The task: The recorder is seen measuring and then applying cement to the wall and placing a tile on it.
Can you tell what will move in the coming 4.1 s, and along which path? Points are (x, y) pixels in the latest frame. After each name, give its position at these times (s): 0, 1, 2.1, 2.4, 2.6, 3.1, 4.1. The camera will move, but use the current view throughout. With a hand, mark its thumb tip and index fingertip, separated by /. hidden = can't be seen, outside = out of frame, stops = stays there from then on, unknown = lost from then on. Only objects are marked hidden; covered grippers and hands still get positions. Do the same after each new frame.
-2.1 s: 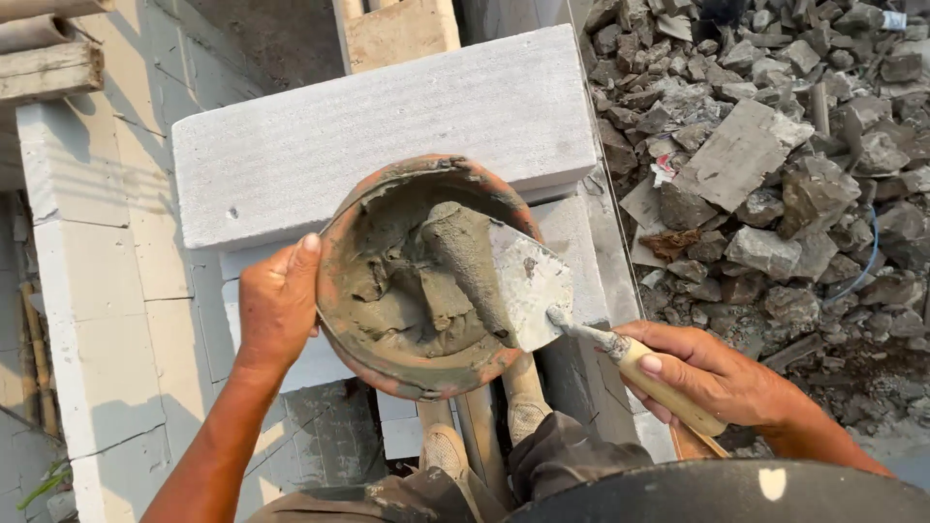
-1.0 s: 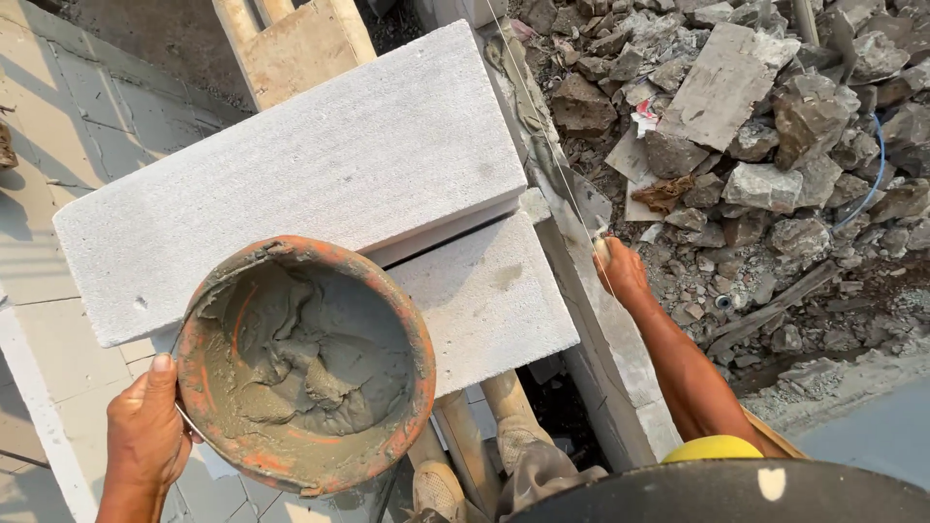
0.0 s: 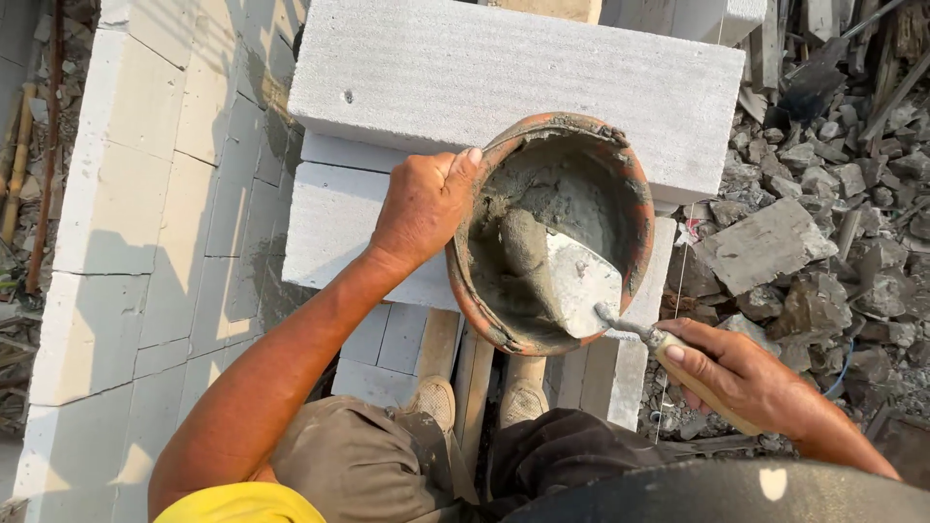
orange mortar bucket: (549, 232) (438, 227) (419, 239) (414, 243) (420, 232) (517, 232) (443, 216)
trowel with wooden handle: (618, 320) (689, 298) (690, 231) (680, 258) (672, 316) (786, 355) (802, 341)
left hand: (477, 151)/(456, 197) (376, 150)/(380, 183) (353, 158)/(357, 192) (351, 162)/(355, 195) (359, 160)/(361, 193) (443, 154)/(442, 195) (385, 144)/(388, 174)
right hand: (663, 346)/(646, 337) (680, 317)/(690, 317) (697, 243)/(688, 255) (686, 267)/(684, 279) (677, 336)/(676, 343) (786, 419)/(802, 402) (805, 405)/(799, 388)

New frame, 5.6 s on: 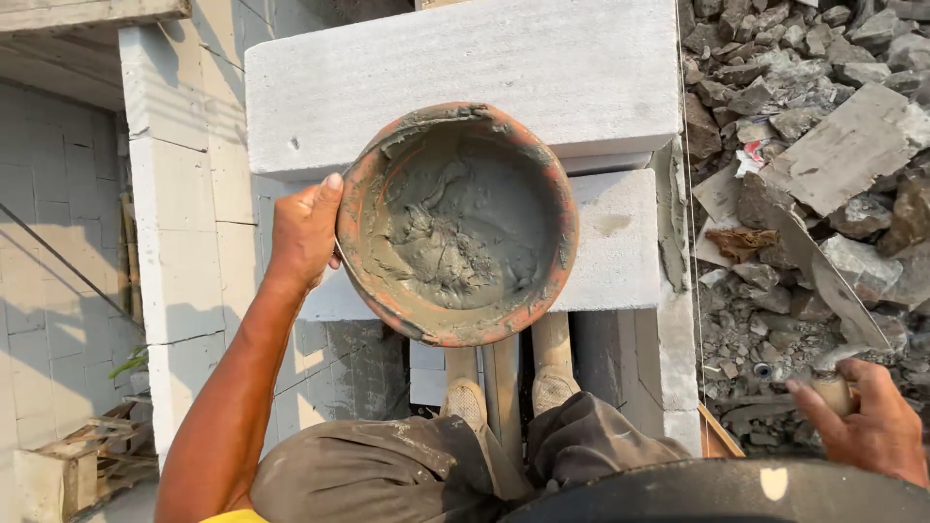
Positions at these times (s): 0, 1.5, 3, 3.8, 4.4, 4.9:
orange mortar bucket: (456, 224) (434, 242) stops
trowel with wooden handle: (850, 327) (722, 182) outside outside outside outside
left hand: (330, 178)/(355, 207) (352, 108)/(333, 88) (482, 146)/(488, 36) (482, 143)/(488, 34) stops
right hand: (803, 381)/(841, 367) (708, 253)/(732, 213) outside outside (715, 4)/(713, 12) outside

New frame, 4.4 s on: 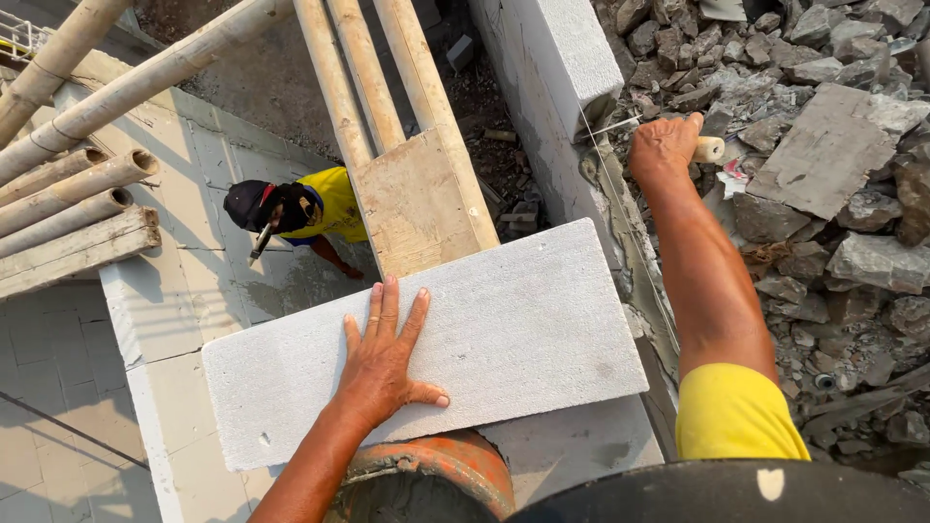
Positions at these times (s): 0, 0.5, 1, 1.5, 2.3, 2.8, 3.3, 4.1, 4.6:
orange mortar bucket: (418, 484) (418, 484) (418, 484) (424, 521) outside (344, 509) (353, 447) (364, 376) (364, 376)
trowel with wooden handle: (632, 125) (691, 79) (627, 503) outside (429, 382) stops
white concrete block: (567, 443) (567, 443) (567, 443) (567, 443) (567, 443) (567, 443) (489, 442) (505, 498) (482, 521)
left hand: (447, 410)/(427, 292) (446, 408)/(424, 292) (440, 376)/(400, 294) outside outside outside unknown
right hand: (650, 147)/(651, 151) (737, 112)/(751, 116) outside outside outside outside/(516, 463) (639, 489)/(657, 442) (720, 478)/(736, 446) outside

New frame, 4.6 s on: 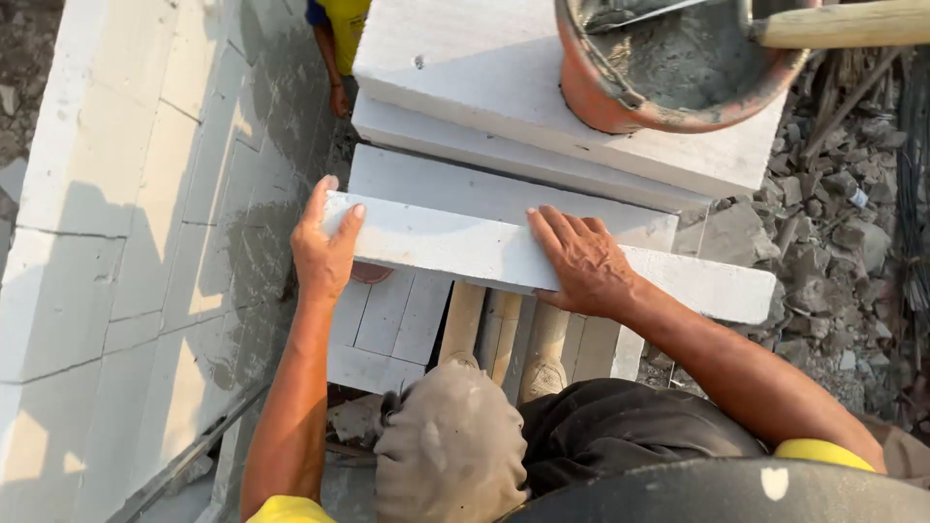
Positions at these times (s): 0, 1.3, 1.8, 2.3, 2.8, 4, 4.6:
white concrete block: (541, 257) (821, 329) (783, 213) (787, 193) (779, 166) (759, 195) (741, 207)
left hand: (359, 203)/(330, 177) (598, 267)/(624, 221) (599, 264)/(628, 215) (592, 265)/(617, 217) (591, 267)/(616, 219) (586, 267)/(615, 221) (584, 268)/(608, 223)
right hand: (541, 303)/(535, 210) (770, 350)/(829, 337) (717, 222)/(765, 199) (717, 198)/(760, 175) (705, 176)/(750, 154) (708, 189)/(752, 174) (710, 289)/(712, 285)

